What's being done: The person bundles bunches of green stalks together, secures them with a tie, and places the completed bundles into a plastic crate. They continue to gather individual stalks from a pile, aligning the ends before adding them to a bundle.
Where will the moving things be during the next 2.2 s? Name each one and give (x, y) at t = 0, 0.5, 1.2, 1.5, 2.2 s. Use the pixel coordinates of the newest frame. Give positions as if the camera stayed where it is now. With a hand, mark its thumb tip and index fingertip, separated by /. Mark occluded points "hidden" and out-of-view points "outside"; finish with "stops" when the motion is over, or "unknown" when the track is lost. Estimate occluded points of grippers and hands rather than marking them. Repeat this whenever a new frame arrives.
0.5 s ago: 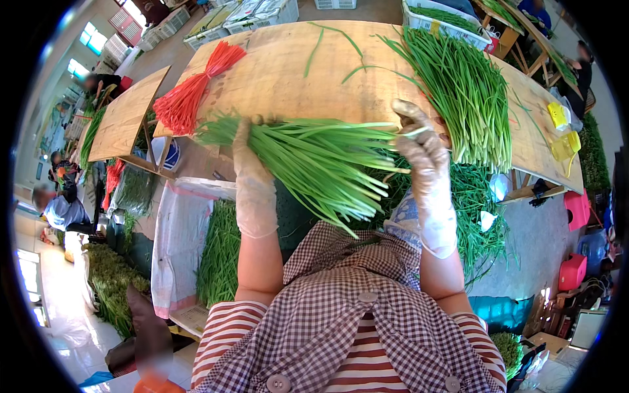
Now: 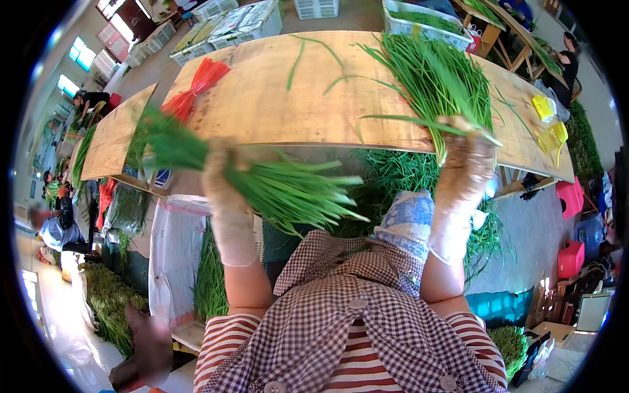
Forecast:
bunch of green stalks: (258, 179) (284, 130) (238, 184) (239, 182) (252, 171)
left hand: (222, 141)/(228, 146) (331, 134)/(319, 133) (202, 143)/(208, 140) (201, 139)/(206, 136) (209, 135)/(216, 138)
right hand: (477, 134)/(468, 122) (434, 187)/(433, 168) (481, 126)/(485, 128) (479, 121)/(484, 121) (467, 135)/(460, 139)

